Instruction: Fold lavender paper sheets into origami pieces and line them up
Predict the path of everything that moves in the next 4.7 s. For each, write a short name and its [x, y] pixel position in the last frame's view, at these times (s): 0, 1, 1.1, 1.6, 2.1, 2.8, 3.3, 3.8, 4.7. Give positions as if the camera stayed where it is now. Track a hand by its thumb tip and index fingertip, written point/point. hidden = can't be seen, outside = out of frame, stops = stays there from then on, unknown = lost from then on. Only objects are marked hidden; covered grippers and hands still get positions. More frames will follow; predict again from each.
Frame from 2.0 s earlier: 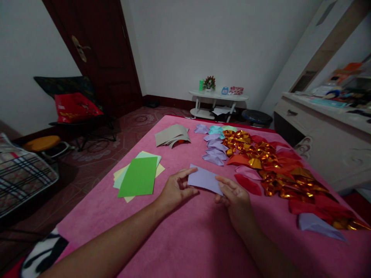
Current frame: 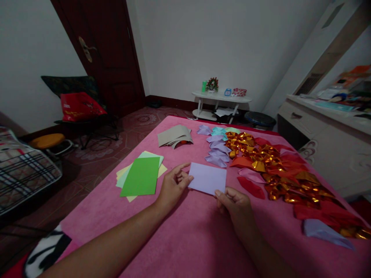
lavender paper sheet: [208, 178] [206, 180] [205, 183] [206, 183] [207, 184] [210, 182] [212, 184] [212, 184] [211, 189]
left hand: [194, 177]/[190, 164] [193, 177]/[189, 163] [193, 178]/[190, 163] [192, 179]/[195, 168] [193, 179]/[196, 174] [194, 180]/[192, 179] [196, 181]/[196, 187] [198, 183]/[196, 188] [199, 184]/[195, 181]
right hand: [217, 190]/[222, 205] [215, 192]/[221, 207] [214, 194]/[222, 209] [214, 194]/[222, 209] [214, 194]/[223, 209] [225, 189]/[221, 183] [228, 192]/[222, 183] [228, 193]/[221, 183] [224, 193]/[216, 187]

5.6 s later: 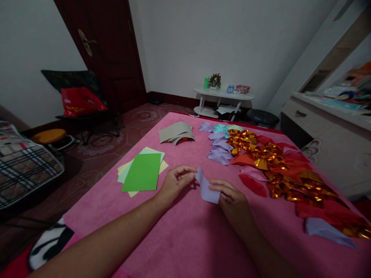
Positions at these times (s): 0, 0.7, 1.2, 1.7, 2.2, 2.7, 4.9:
lavender paper sheet: [206, 188] [206, 190] [210, 184] [212, 184] [215, 190] [213, 189] [220, 189]
left hand: [195, 174]/[197, 174] [196, 176]/[197, 175] [200, 181]/[198, 171] [207, 188]/[199, 188] [210, 195]/[208, 195] [211, 197]/[207, 197] [211, 207]/[215, 200]
right hand: [216, 193]/[209, 190] [216, 195]/[209, 190] [222, 185]/[221, 195] [220, 186]/[218, 178] [219, 185]/[213, 182] [214, 190]/[217, 176] unknown

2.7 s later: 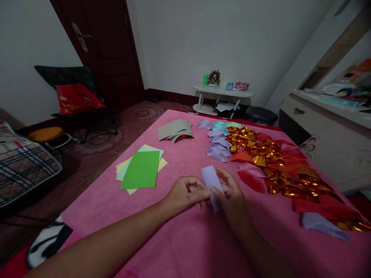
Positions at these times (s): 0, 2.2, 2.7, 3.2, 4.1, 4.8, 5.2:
lavender paper sheet: [212, 186] [218, 185] [218, 185] [213, 188] [209, 190] [217, 181] [217, 157]
left hand: [210, 193]/[206, 194] [210, 204]/[214, 197] [209, 203]/[214, 196] [198, 198]/[207, 198] [198, 199]/[192, 203] [205, 186]/[203, 189] [210, 167]/[211, 169]

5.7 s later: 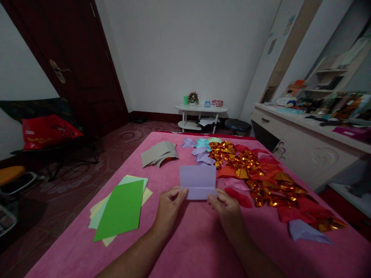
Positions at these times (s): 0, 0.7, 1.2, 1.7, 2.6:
left hand: [189, 189]/[193, 197] [194, 198]/[194, 195] [195, 200]/[192, 184] [192, 194]/[192, 198] [192, 197]/[191, 199]
right hand: [209, 195]/[209, 204] [210, 195]/[214, 203] [210, 195]/[208, 194] [212, 194]/[211, 198] [215, 192]/[218, 196]

